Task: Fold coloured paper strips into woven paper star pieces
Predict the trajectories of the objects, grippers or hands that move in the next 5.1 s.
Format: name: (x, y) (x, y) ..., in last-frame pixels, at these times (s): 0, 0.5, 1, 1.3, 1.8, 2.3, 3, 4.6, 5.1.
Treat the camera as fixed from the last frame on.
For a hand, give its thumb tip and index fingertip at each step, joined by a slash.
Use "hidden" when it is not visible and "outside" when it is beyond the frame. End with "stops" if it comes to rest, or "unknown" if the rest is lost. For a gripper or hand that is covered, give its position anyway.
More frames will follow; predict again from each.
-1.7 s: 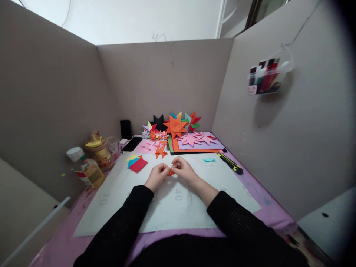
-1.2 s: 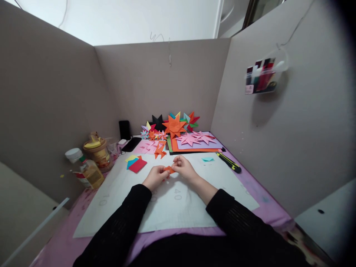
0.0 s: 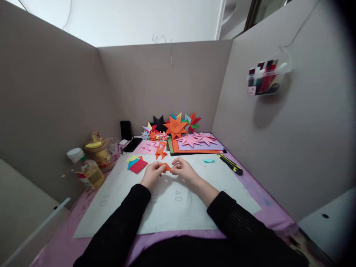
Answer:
small folded orange paper piece: (168, 169) (172, 173) (167, 171) (168, 167) (168, 169) (169, 170) (172, 153) (149, 158) (149, 158)
stack of small coloured paper squares: (137, 165) (137, 165) (137, 165) (137, 165) (137, 165) (137, 165) (137, 165) (131, 163) (121, 163)
left hand: (165, 165)/(166, 168) (170, 170)/(169, 172) (168, 166)/(164, 161) (170, 169)/(165, 162) (171, 171)/(166, 163) (172, 174)/(168, 167) (165, 175)/(166, 171) (125, 164)/(125, 163) (116, 162)/(117, 163)
right hand: (171, 170)/(174, 164) (171, 167)/(173, 166) (171, 170)/(174, 165) (172, 168)/(176, 164) (172, 168)/(176, 164) (175, 163)/(178, 160) (175, 151)/(177, 150) (148, 167)/(146, 167) (130, 172)/(127, 169)

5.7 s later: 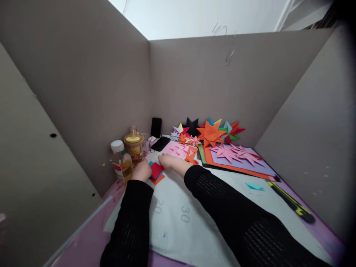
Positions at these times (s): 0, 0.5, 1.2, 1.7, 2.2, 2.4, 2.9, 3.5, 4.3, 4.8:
stack of small coloured paper squares: (155, 171) (159, 172) (162, 174) stops
orange paper square: (172, 160) (176, 159) (200, 184) (205, 184) (204, 182) (205, 183) (203, 183) (202, 184) (203, 184) (205, 185)
left hand: (149, 167)/(149, 166) (162, 178)/(156, 164) (204, 185)/(199, 182) (208, 186)/(204, 184) (207, 185)/(203, 184) (207, 181)/(205, 182) (211, 189)/(207, 186) (212, 188)/(206, 189) (209, 188)/(204, 191) (209, 191)/(203, 196)
right hand: (163, 168)/(159, 161) (178, 160)/(177, 152) (215, 188)/(211, 180) (215, 185)/(216, 186) (215, 186)/(216, 186) (214, 185)/(218, 187) (212, 185)/(216, 187) (213, 185)/(217, 182) stops

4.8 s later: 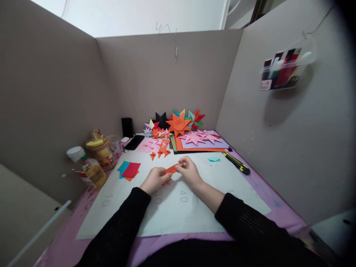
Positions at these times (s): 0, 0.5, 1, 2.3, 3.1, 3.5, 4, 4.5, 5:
orange paper square: (171, 170) (173, 165) (167, 162) (172, 163) (174, 167) (172, 173) (167, 164) (169, 164) (171, 165)
left hand: (173, 173)/(170, 179) (171, 169)/(169, 175) (168, 166)/(166, 173) (166, 167)/(167, 170) (167, 168)/(169, 168) (171, 174)/(170, 167) (168, 168)/(163, 166) (170, 169)/(164, 168) (173, 172)/(168, 168)
right hand: (176, 166)/(180, 163) (172, 169)/(177, 161) (180, 159)/(185, 156) (182, 159)/(183, 158) (178, 168)/(179, 162) (175, 169)/(176, 163) (173, 173)/(169, 171) (173, 169)/(173, 170) (174, 168)/(175, 170)

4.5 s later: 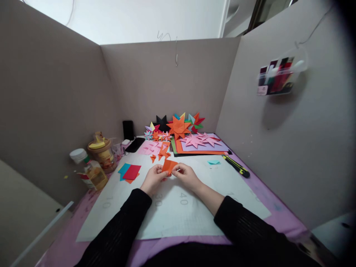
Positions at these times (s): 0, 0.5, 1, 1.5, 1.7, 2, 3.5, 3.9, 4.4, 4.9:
left hand: (171, 172)/(164, 170) (174, 174)/(168, 171) (174, 173)/(170, 171) (175, 174)/(170, 171) (174, 172)/(169, 170) (173, 171)/(169, 169) (171, 173)/(167, 164) (170, 177)/(173, 174) (172, 177)/(173, 177) (172, 172)/(171, 173)
right hand: (173, 172)/(173, 173) (174, 171)/(176, 173) (175, 170)/(176, 172) (175, 170)/(176, 171) (174, 168)/(177, 163) (173, 169)/(176, 173) (176, 166)/(178, 170) (173, 171)/(177, 175) (173, 170)/(176, 172) (174, 171)/(175, 168)

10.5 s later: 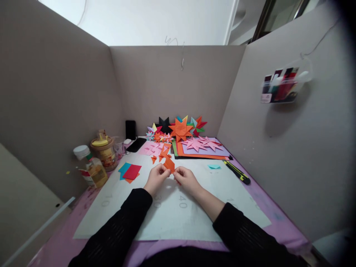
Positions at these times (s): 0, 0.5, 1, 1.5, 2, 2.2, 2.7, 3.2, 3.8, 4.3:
orange paper square: (169, 165) (170, 166) (169, 168) (168, 168) (169, 172) (171, 168) stops
left hand: (170, 170)/(167, 174) (170, 171)/(167, 173) (171, 171)/(164, 167) (171, 172)/(165, 164) (171, 175)/(167, 160) (171, 172)/(165, 159) (170, 172)/(166, 168) (172, 173)/(171, 171) (173, 173)/(166, 172) (172, 171)/(166, 166)

